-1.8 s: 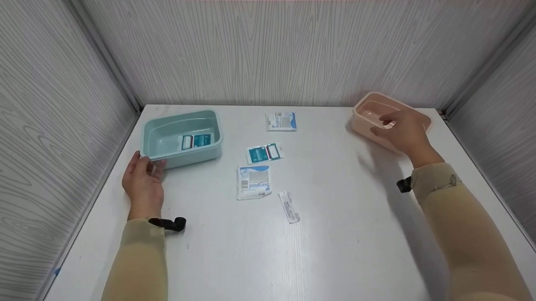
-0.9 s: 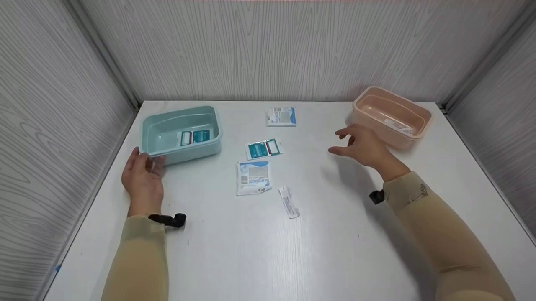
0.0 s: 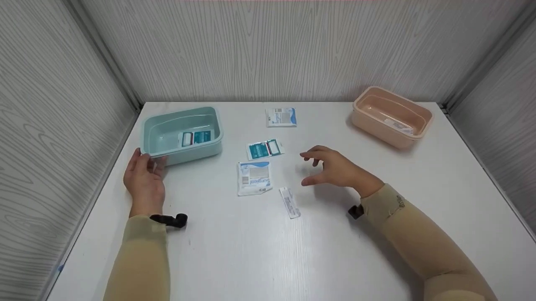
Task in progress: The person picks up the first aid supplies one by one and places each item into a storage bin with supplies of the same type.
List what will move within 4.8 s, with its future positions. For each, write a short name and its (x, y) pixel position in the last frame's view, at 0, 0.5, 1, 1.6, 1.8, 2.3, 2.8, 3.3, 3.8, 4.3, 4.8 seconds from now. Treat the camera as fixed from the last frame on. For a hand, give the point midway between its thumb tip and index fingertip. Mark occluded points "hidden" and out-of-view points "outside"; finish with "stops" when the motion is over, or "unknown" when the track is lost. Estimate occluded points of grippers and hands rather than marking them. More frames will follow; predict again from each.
small white wrapped bandage strip: (290, 202) (290, 202) (290, 202) (289, 201) (288, 198) (289, 196) (291, 197) (290, 197) (291, 189) (293, 175) (312, 152)
right hand: (297, 166) (285, 177) (282, 184) (281, 191) (281, 192) (282, 193) (284, 196) (284, 194) (285, 185) (290, 172) (308, 150)

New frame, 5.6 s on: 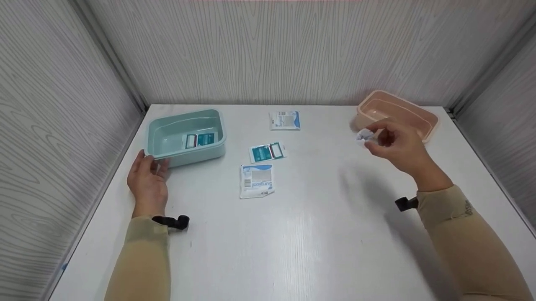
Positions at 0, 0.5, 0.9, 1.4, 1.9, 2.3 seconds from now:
small white wrapped bandage strip: (365, 135) (398, 123) (413, 117) (419, 122) (414, 123) (404, 129)
right hand: (363, 134) (397, 120) (411, 112) stops

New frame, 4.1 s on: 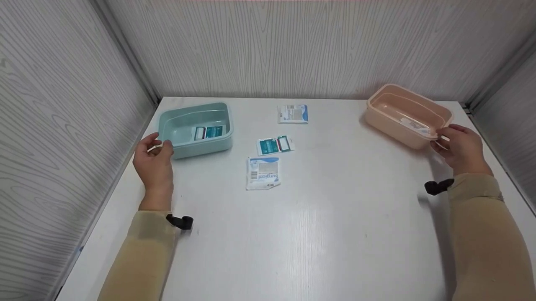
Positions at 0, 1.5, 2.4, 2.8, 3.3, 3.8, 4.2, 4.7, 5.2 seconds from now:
pink plastic bin: (408, 116) (413, 130) (419, 149) stops
white and blue gauze packet: (264, 172) (264, 172) (264, 172) (264, 173) (263, 171) (263, 173) (263, 167) (260, 149) (237, 132)
left hand: (162, 134) (239, 153) (251, 163) (253, 166) (254, 169) (254, 169) (255, 164) (250, 149) (227, 133)
right hand: (436, 120) (447, 136) (456, 158) stops

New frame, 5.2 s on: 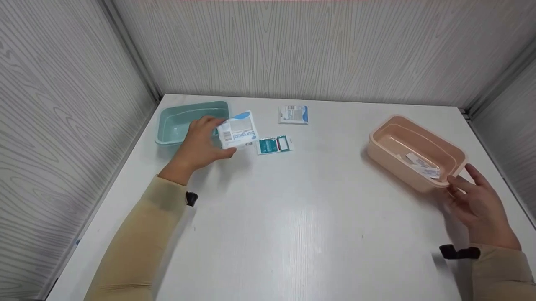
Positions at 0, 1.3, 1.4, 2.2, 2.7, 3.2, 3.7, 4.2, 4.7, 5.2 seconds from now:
white and blue gauze packet: (237, 130) (188, 121) (193, 130) stops
left hand: (227, 131) (173, 114) (173, 113) (217, 111) (259, 121) (266, 133) (263, 140) (263, 144) stops

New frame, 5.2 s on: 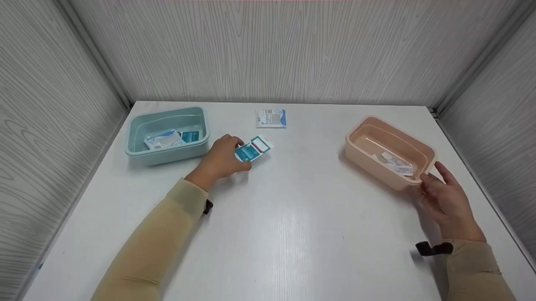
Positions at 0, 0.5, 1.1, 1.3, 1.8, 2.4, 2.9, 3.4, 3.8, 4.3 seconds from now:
teal and white sachet: (253, 149) (256, 147) (234, 138) (224, 137) (188, 130) (159, 124) (183, 137) stops
left hand: (245, 150) (245, 150) (224, 141) (213, 139) (180, 130) (145, 121) (147, 119) (174, 112) (211, 108) (243, 103)

